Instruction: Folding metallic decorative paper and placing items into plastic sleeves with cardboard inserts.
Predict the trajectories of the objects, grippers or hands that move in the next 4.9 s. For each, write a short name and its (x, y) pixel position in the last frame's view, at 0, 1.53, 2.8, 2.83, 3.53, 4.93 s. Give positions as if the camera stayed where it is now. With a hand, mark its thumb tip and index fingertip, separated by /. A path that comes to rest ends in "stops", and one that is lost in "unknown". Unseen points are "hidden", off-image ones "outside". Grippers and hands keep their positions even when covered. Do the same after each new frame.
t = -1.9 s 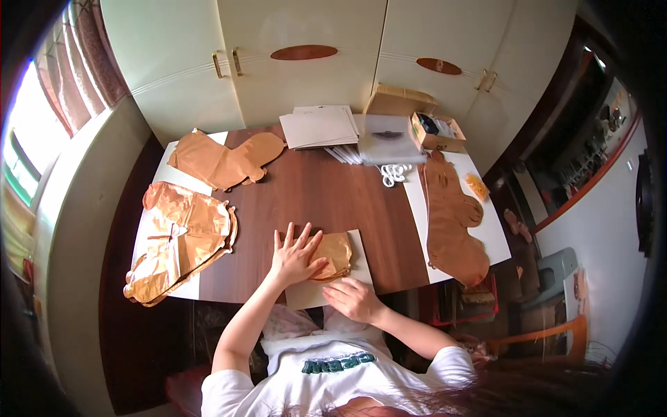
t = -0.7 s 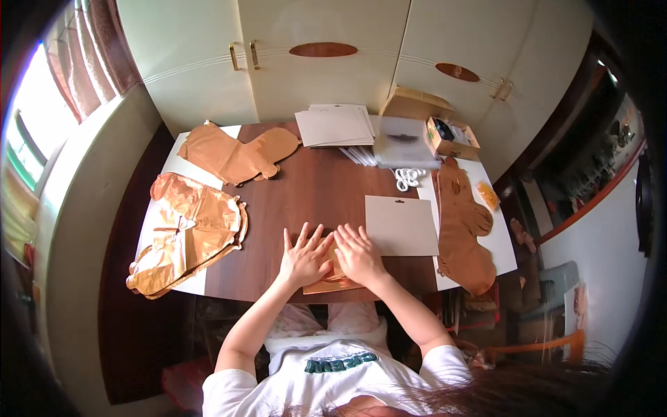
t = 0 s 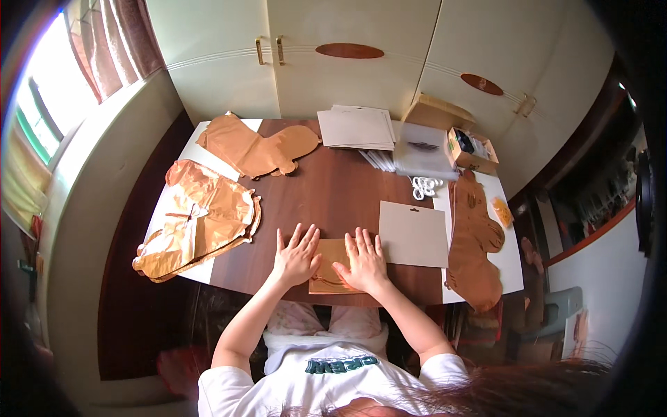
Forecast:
folded gold foil balloon: (333, 266) (336, 265) (340, 265) (340, 265) (327, 281) (335, 278)
cardboard insert with hang slot: (414, 235) (414, 235) (414, 235) (414, 235) (414, 235) (341, 272)
left hand: (320, 256)/(316, 230) (354, 285)/(330, 252) (348, 274)/(318, 239) (347, 273)/(317, 238) (331, 312)/(329, 282) (323, 283)/(334, 278)
right hand: (336, 263)/(349, 233) (341, 265)/(348, 239) (343, 273)/(360, 237) (343, 273)/(361, 237) (341, 288)/(351, 253) (364, 268)/(357, 244)

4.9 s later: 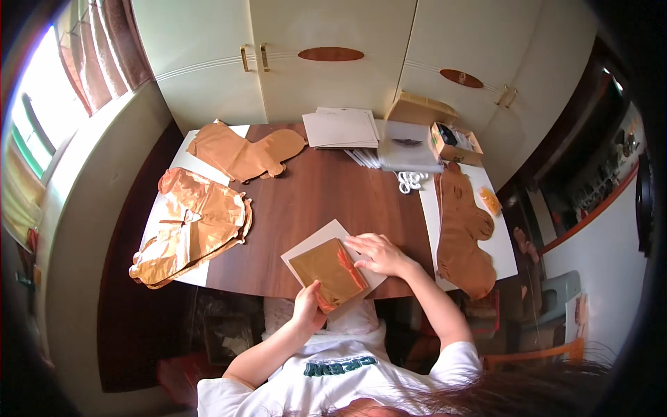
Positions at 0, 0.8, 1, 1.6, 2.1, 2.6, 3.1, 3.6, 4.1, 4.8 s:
folded gold foil balloon: (328, 274) (327, 276) (328, 277) (331, 276) (330, 265) (328, 264) (324, 277) (318, 277) (312, 290) (305, 293)
cardboard insert with hang slot: (333, 268) (332, 271) (333, 272) (334, 269) (331, 261) (332, 260) (328, 271) (324, 272) (317, 282) (309, 286)
clear plastic sleeve with printed text: hidden hidden hidden hidden hidden hidden hidden hidden (408, 147) (399, 166)
left hand: (317, 280)/(327, 275) (313, 285)/(318, 272) (306, 287)/(297, 265) (341, 307)/(326, 259) (338, 292)/(319, 247) (334, 298)/(310, 248) (308, 311)/(293, 295) (315, 300)/(323, 304) (307, 314)/(314, 317) (300, 316)/(307, 317)
right hand: (357, 263)/(348, 239) (367, 283)/(334, 241) (369, 285)/(335, 242) (371, 285)/(335, 243) (368, 269)/(330, 229) (372, 265)/(331, 227) (369, 277)/(324, 240) (360, 272)/(323, 233) (398, 161)/(403, 153) (374, 169)/(377, 172)

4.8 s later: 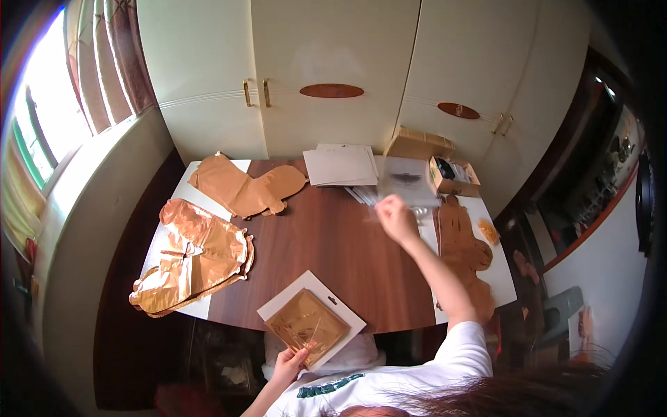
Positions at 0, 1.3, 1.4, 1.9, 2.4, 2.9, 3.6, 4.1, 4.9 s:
folded gold foil balloon: (307, 326) (284, 316) (284, 317) (310, 325) (310, 324) (309, 320) (321, 321) (324, 326) (329, 314)
cardboard insert with hang slot: (312, 320) (286, 310) (285, 311) (312, 318) (311, 317) (312, 313) (323, 313) (324, 317) (328, 306)
clear plastic sleeve with printed text: (400, 203) (355, 267) (355, 267) (352, 271) (344, 276) (336, 281) (333, 292) (330, 298) (330, 299)
left hand: (303, 349)/(310, 349) (293, 338)/(299, 341) (292, 338)/(299, 341) (312, 347)/(316, 349) (312, 346)/(316, 346) (315, 343)/(321, 343) (329, 344)/(335, 344) (308, 345)/(311, 345) (317, 339)/(319, 339)
right hand: (376, 207)/(379, 209) (344, 294)/(345, 283) (344, 292)/(345, 286) (335, 291)/(338, 292) (329, 301)/(333, 302) (324, 307)/(326, 308) (319, 314)/(322, 315) (320, 319)/(321, 320) (318, 330)/(321, 329)

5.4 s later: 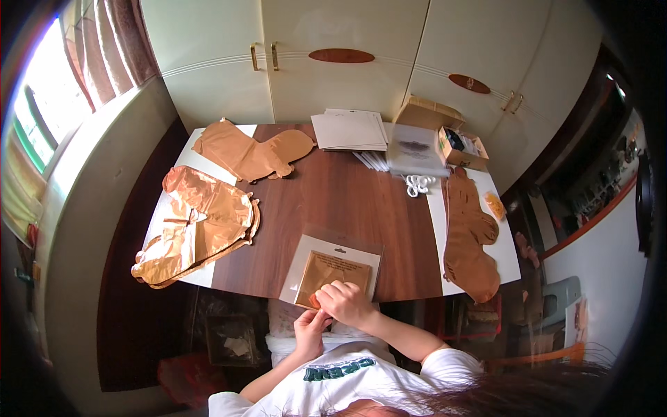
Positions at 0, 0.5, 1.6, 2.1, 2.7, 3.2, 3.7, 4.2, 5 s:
folded gold foil balloon: (333, 283) (336, 280) (337, 270) (343, 268) (351, 260) (337, 262) (341, 259) (343, 258) (336, 268)
cardboard insert with hang slot: (332, 274) (334, 272) (334, 263) (340, 262) (347, 258) (336, 254) (339, 254) (341, 255) (330, 263)
small white ribbon coil: hidden hidden hidden hidden (412, 191) (372, 258) hidden hidden hidden
left hand: (321, 309)/(324, 312) (312, 312)/(325, 309) (322, 318)/(328, 309) (313, 294)/(320, 283) (311, 271)/(317, 257) (305, 266)/(311, 254) (306, 274)/(315, 257) (309, 283)/(317, 266) (310, 300)/(311, 291)
right hand: (321, 300)/(326, 299) (329, 311)/(324, 298) (341, 300)/(342, 280) (353, 293)/(348, 287) (410, 199)/(409, 195) (387, 261)/(386, 259) (357, 276)/(363, 279) (341, 305)/(348, 279) (369, 248)/(368, 244)

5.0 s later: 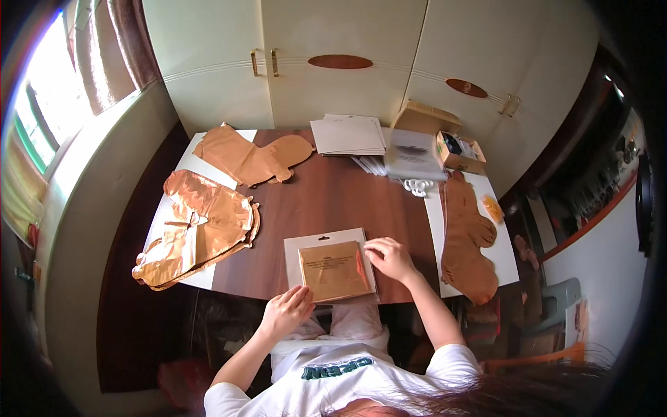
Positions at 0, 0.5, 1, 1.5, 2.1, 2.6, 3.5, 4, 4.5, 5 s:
folded gold foil balloon: (335, 271) (332, 272) (331, 267) (331, 268) (331, 267) (331, 267) (330, 265) (330, 266) (331, 265) (334, 256)
cardboard insert with hang slot: (329, 266) (327, 267) (326, 262) (327, 263) (327, 261) (326, 261) (326, 260) (325, 261) (325, 261) (329, 251)
translucent plastic straw: hidden hidden hidden (363, 166) (375, 296) (376, 293) hidden hidden hidden hidden
left hand: (309, 303)/(310, 293) (310, 299)/(305, 286) (313, 297)/(304, 276) (314, 298)/(304, 278) (309, 296)/(302, 277) (310, 294)/(301, 279) (312, 293)/(314, 275) (312, 294)/(314, 275) (312, 292)/(315, 274) (307, 280)/(306, 259)
right hand: (368, 251)/(367, 247) (371, 187)/(373, 184) (363, 171)/(369, 164) (370, 172)/(370, 173) (391, 302)/(391, 300) (385, 306)/(388, 302) (373, 295)/(364, 279) (369, 287)/(368, 278) (372, 283)/(370, 279) (371, 279)/(366, 272)

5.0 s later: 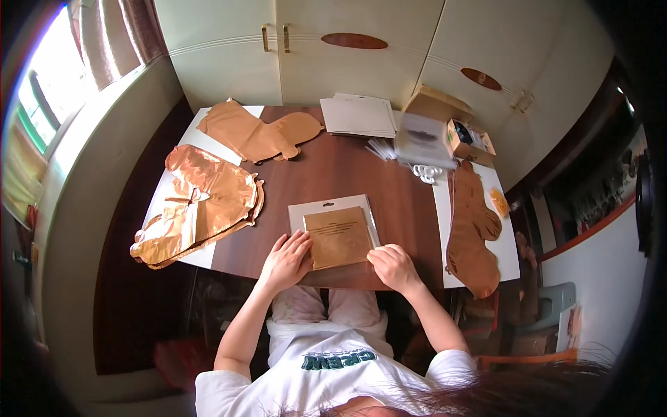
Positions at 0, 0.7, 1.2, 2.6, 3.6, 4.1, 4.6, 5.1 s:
folded gold foil balloon: (339, 238) (339, 236) (340, 234) (341, 236) (341, 246) stops
cardboard insert with hang slot: (333, 232) (335, 232) (335, 231) (336, 231) (338, 241) stops
left hand: (310, 261)/(309, 239) (308, 262)/(310, 235) (308, 262)/(314, 237) (310, 263)/(309, 235) (302, 297)/(305, 274) (299, 285)/(299, 281) (299, 278)/(297, 278) (297, 275)/(293, 278)
right hand: (374, 263)/(370, 256) (347, 265)/(345, 260) (318, 283)/(316, 279) (311, 283)/(312, 280) (378, 298)/(381, 269) (375, 291)/(380, 277) (375, 276)/(382, 279) (374, 273)/(383, 278)

